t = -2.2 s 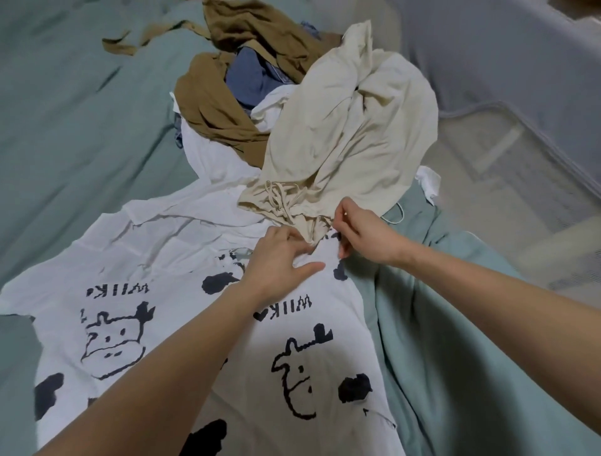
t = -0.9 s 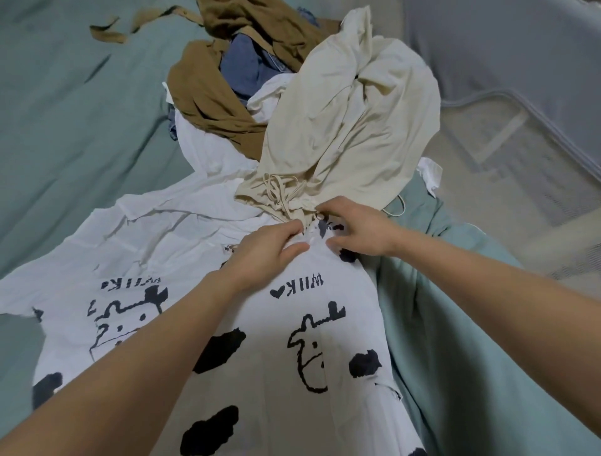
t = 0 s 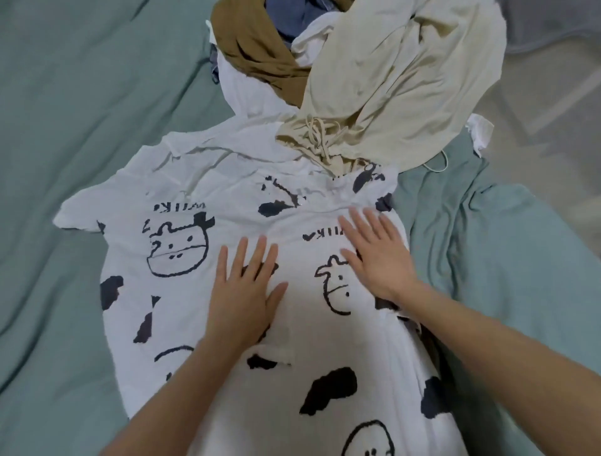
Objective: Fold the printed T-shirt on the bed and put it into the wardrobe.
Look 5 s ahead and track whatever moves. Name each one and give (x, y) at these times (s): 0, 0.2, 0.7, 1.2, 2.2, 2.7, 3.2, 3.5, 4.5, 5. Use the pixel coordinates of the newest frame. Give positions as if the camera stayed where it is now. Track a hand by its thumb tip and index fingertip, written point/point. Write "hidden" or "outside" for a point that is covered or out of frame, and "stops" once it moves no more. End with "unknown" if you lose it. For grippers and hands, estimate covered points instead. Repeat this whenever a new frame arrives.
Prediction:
white cow-print T-shirt: (277, 353) (281, 380) (278, 402) (287, 437) outside outside outside (278, 443) (316, 439) outside
left hand: (283, 281)/(269, 252) (283, 268)/(260, 233) outside/(269, 399) outside outside/(507, 455) outside outside outside (501, 411)/(479, 398) outside
right hand: (342, 245)/(345, 216) (332, 266)/(338, 228) (445, 400)/(437, 375) outside outside outside outside outside outside outside

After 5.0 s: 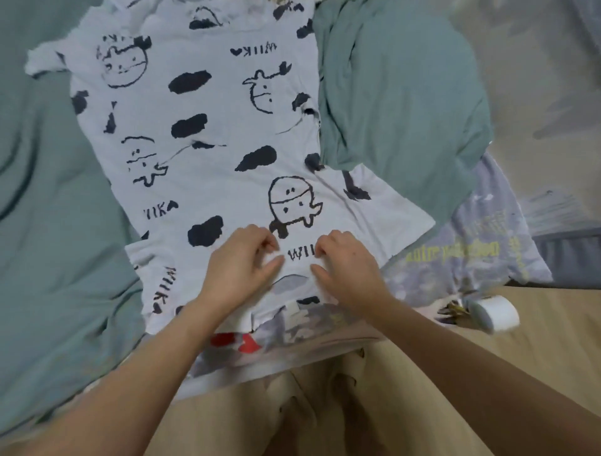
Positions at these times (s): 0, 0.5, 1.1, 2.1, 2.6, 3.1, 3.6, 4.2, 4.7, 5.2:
white cow-print T-shirt: (221, 165) (209, 177) (210, 174) (201, 179) (191, 186) (192, 183) (200, 181) (215, 169) (226, 159) (230, 161)
left hand: (282, 255)/(277, 247) (244, 293)/(248, 288) (146, 260)/(139, 259) (131, 282)/(126, 297) (142, 292)/(146, 296) (143, 338)/(157, 326) (196, 335)/(202, 308) (307, 209)/(314, 196) (366, 200)/(355, 201) (356, 209)/(360, 197)
right hand: (311, 261)/(318, 252) (306, 285)/(300, 282) (223, 253)/(212, 229) (182, 304)/(184, 288) (205, 254)/(205, 266) (162, 253)/(159, 252) (169, 265)/(155, 242) (375, 218)/(387, 204) (404, 247)/(410, 249) (399, 256)/(408, 260)

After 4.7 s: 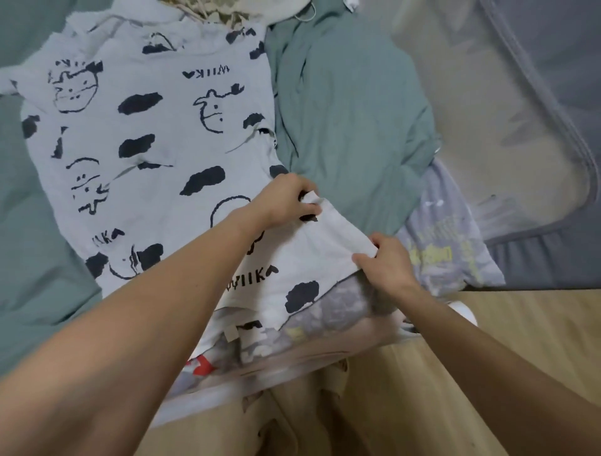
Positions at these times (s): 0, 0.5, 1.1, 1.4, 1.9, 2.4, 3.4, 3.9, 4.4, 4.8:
white cow-print T-shirt: (169, 174) (172, 175) (168, 182) (164, 176) (181, 171) (184, 177) (165, 161) (150, 158) (147, 163) (139, 158)
left hand: (317, 210)/(306, 212) (309, 219)/(314, 208) (272, 240)/(283, 217) (260, 214)/(266, 203) (163, 137)/(169, 134) (193, 81)/(183, 52) (184, 74)/(169, 41) (76, 90)/(48, 67) (40, 129)/(41, 129) (48, 141)/(31, 116)
right hand: (358, 256)/(363, 257) (351, 266)/(358, 269) (297, 282)/(296, 264) (300, 273)/(317, 287) (250, 116)/(252, 124) (258, 58)/(270, 52) (186, 16)/(186, 13) (120, 39)/(123, 49) (13, 90)/(38, 79) (23, 74)/(18, 65)

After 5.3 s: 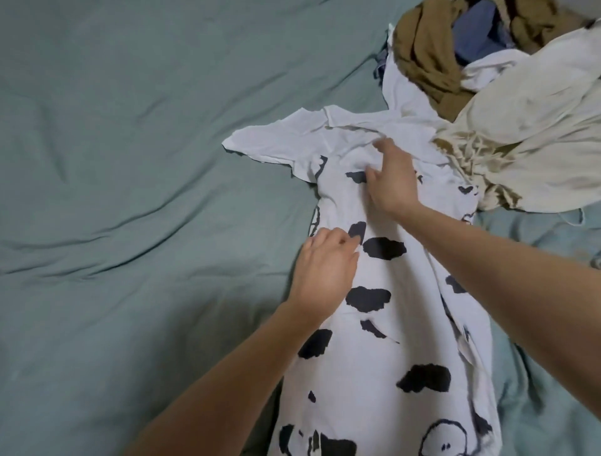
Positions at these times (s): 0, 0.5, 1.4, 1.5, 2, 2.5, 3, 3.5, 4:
white cow-print T-shirt: (385, 324) (384, 354) (405, 422) (403, 423) (411, 432) outside outside (446, 435) (398, 350)
left hand: (352, 250)/(353, 239) (336, 312)/(330, 277) outside outside outside outside unknown
right hand: (369, 167)/(374, 147) (410, 269)/(407, 255) outside outside outside outside unknown

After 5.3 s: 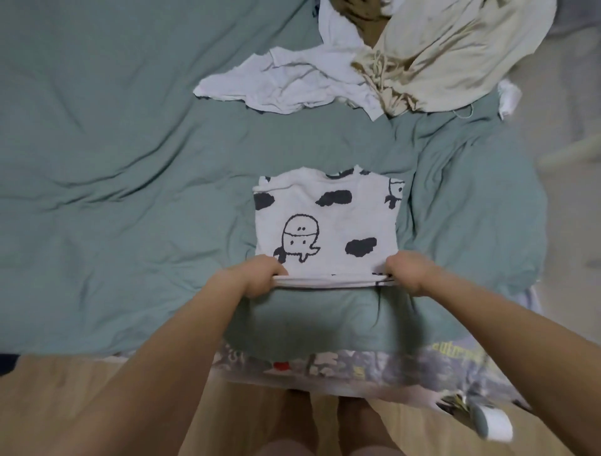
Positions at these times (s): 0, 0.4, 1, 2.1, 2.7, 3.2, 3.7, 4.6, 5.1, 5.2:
white cow-print T-shirt: (329, 230) (327, 219) (324, 208) (327, 216) (345, 217) (488, 306) hidden hidden hidden hidden
left hand: (270, 283)/(283, 285) (273, 198)/(270, 200) (262, 215)/(252, 222) (276, 195)/(258, 209) (289, 176)/(278, 192) (478, 186)/(434, 191) unknown
right hand: (398, 271)/(384, 268) (397, 193)/(395, 198) (376, 214)/(393, 218) (376, 194)/(404, 200) (410, 196)/(412, 200) (587, 327)/(598, 364) unknown

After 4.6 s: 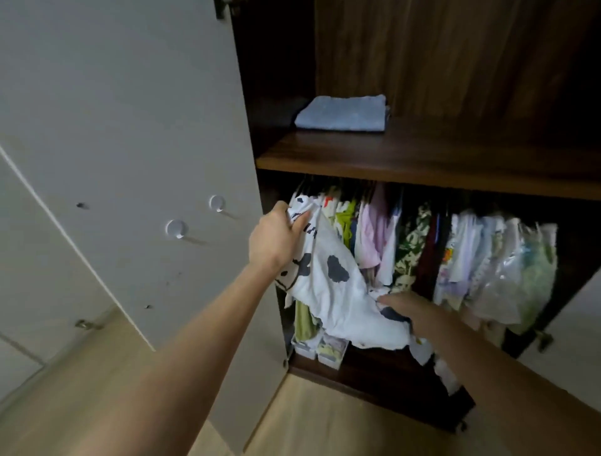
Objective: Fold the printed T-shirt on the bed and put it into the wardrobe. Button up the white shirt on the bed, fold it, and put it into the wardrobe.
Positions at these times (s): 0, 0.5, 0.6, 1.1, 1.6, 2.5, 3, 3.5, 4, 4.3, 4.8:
white cow-print T-shirt: (338, 287) (361, 280) (365, 252) (393, 109) (374, 142) (382, 104) (361, 138) (328, 141) (331, 135) (329, 122) (329, 122)
left hand: (306, 207)/(286, 223) (350, 202)/(337, 202) (351, 175)/(341, 186) (343, 83)/(334, 90) (364, 134)/(355, 131) (337, 80)/(340, 84) (317, 134)/(324, 136) (305, 141)/(299, 142) (309, 140)/(299, 131) (289, 121)/(286, 118) (150, 294)/(146, 289)
right hand: (376, 298)/(381, 309) (387, 310)/(384, 317) (390, 256)/(382, 262) (457, 70)/(477, 65) (390, 137)/(402, 121) (435, 95)/(436, 88) (393, 131)/(406, 138) (345, 143)/(355, 137) (348, 137)/(357, 132) (334, 115)/(335, 122) (179, 242)/(179, 248)

